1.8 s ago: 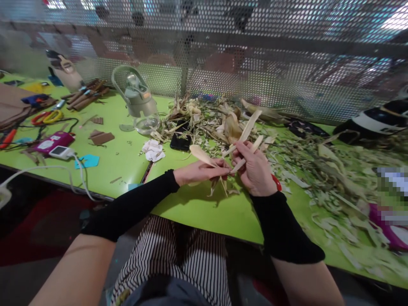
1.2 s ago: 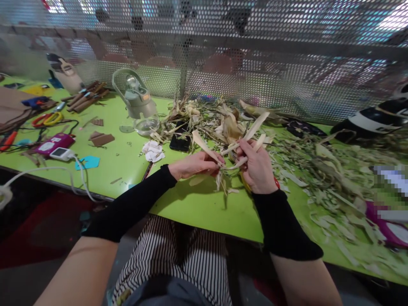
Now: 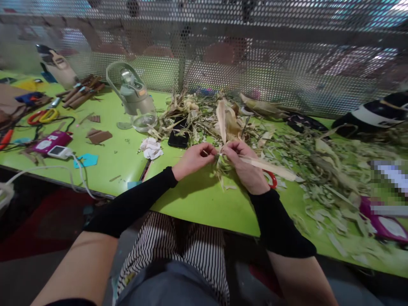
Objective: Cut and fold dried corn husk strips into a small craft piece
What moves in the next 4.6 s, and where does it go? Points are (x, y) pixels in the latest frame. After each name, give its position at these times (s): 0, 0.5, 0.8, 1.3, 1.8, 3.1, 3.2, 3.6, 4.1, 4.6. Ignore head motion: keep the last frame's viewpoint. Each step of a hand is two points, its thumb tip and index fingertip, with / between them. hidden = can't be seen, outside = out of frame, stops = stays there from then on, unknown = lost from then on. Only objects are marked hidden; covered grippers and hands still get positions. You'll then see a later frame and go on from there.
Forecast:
bunch of pale corn husk strips: (224, 148) (226, 147) (226, 146) (226, 150) (240, 149) (217, 155) (216, 156) (222, 161) (220, 149) (217, 156)
left hand: (215, 157)/(214, 156) (219, 154)/(216, 155) (218, 153)/(216, 153) (211, 153)/(212, 157) (202, 144)/(200, 146) (216, 154)/(215, 156) (217, 154)/(214, 157) (217, 149)/(224, 148) (214, 136)/(219, 146) (217, 143)/(217, 151)
right hand: (222, 147)/(225, 151) (222, 145)/(226, 150) (222, 144)/(226, 149) (216, 147)/(222, 152) (233, 143)/(240, 149) (253, 137)/(249, 144) (256, 137)/(252, 144) (216, 158)/(216, 160) (227, 145)/(222, 140) (222, 157)/(217, 157)

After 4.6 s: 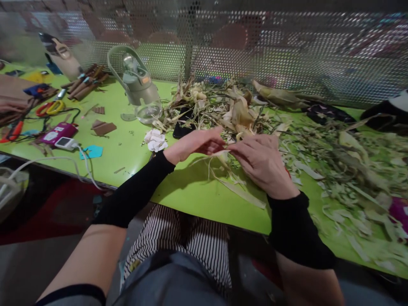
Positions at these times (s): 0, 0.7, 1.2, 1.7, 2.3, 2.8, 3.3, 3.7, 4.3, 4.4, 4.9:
bunch of pale corn husk strips: (226, 149) (237, 135) (235, 139) (214, 123) (225, 135) (207, 125) (225, 144) (224, 135) (224, 135) (223, 135) (207, 123)
left hand: (226, 135)/(226, 144) (227, 148)/(228, 150) (225, 145)/(227, 145) (207, 128)/(209, 131) (223, 142)/(223, 146) (211, 128)/(212, 137) (224, 149)/(225, 156) (226, 137)/(226, 143) (228, 136)/(228, 144) (227, 135)/(228, 143) (209, 120)/(215, 121)
right hand: (231, 150)/(225, 150) (227, 140)/(228, 149) (220, 145)/(222, 153) (217, 154)/(227, 159) (220, 144)/(227, 147) (211, 167)/(216, 172) (227, 150)/(222, 150) (221, 145)/(222, 143) (217, 147)/(220, 149) (220, 145)/(221, 148) (238, 150)/(237, 154)

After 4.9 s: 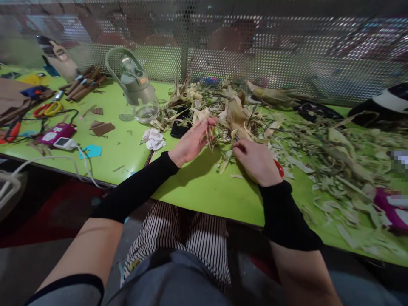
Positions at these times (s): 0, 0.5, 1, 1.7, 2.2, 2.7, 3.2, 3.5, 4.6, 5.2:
bunch of pale corn husk strips: (203, 121) (220, 135) (219, 129) (235, 131) (235, 134) (224, 127) (222, 134) (221, 132) (214, 141) (214, 138)
left hand: (205, 118)/(210, 119) (223, 135)/(222, 144) (221, 144)/(218, 154) (222, 147)/(216, 161) (238, 145)/(233, 145) (219, 127)/(221, 134) (228, 136)/(227, 136) (223, 134)/(224, 138) (214, 133)/(216, 139) (218, 131)/(227, 134)
right hand: (233, 147)/(232, 150) (224, 132)/(224, 149) (215, 136)/(218, 145) (228, 130)/(221, 140) (233, 139)/(227, 155) (221, 130)/(219, 145) (216, 140)/(217, 148) (215, 137)/(218, 151) (221, 143)/(217, 138) (221, 144)/(214, 138)

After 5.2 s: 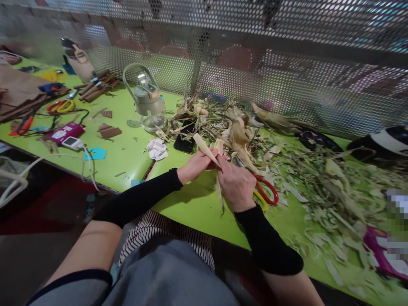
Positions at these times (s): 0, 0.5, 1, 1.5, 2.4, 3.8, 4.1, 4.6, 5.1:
bunch of pale corn husk strips: (215, 156) (212, 156) (213, 155) (210, 155) (218, 176) (225, 177) (226, 176) (230, 182) (222, 176)
left hand: (220, 150)/(227, 155) (211, 145)/(219, 149) unknown
right hand: (221, 163)/(215, 155) (216, 158)/(214, 161) (215, 161)/(213, 175) (203, 176)/(208, 188) (228, 155)/(232, 157) (224, 155)/(224, 153) (227, 156)/(227, 155) (224, 157)/(225, 161) (227, 154)/(232, 158)

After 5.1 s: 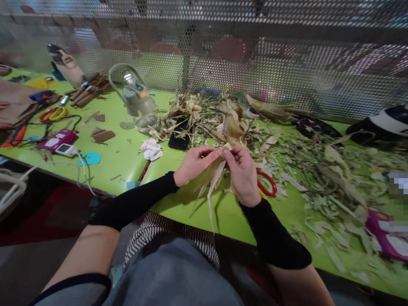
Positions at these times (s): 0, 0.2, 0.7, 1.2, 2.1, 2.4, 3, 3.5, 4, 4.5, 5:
bunch of pale corn husk strips: (217, 171) (217, 170) (220, 173) (218, 172) (209, 149) (208, 147) (199, 140) (211, 132) (167, 90) (166, 91) (217, 120)
left hand: (222, 151)/(220, 155) (220, 151)/(220, 156) (221, 152)/(221, 156) (220, 152)/(220, 157) (206, 135)/(206, 137) (206, 135)/(204, 140) (191, 121)/(191, 128) (222, 148)/(224, 155) (185, 111)/(187, 121) (182, 112)/(185, 119) (214, 142)/(213, 151)
right hand: (221, 148)/(227, 152) (221, 148)/(229, 152) (224, 147)/(230, 149) (222, 149)/(223, 143) (206, 154)/(209, 164) (203, 157)/(207, 168) (207, 154)/(208, 167) (213, 150)/(216, 164) (230, 152)/(231, 163) (220, 167)/(221, 170) (225, 139)/(237, 144)

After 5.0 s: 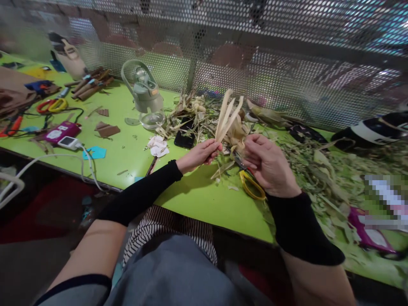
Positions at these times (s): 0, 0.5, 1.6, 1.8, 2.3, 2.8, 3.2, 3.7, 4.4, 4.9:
bunch of pale corn husk strips: (226, 121) (225, 120) (246, 160) (241, 164) (243, 178) (242, 151) (235, 188) (290, 201) (236, 223) (270, 183)
left hand: (221, 142)/(221, 151) (215, 141)/(216, 148) (227, 172)/(222, 182) (220, 179)/(220, 191) (230, 188)/(229, 201) (225, 175)/(229, 182) (223, 192)/(224, 197) (239, 199)/(239, 212) (230, 209)/(227, 215) (237, 179)/(235, 190)
right hand: (236, 139)/(245, 144) (272, 153)/(272, 157) (223, 180)/(224, 181) (229, 193)/(227, 193) (233, 195)/(228, 194) (245, 193)/(243, 196) (238, 199)/(238, 200) unknown

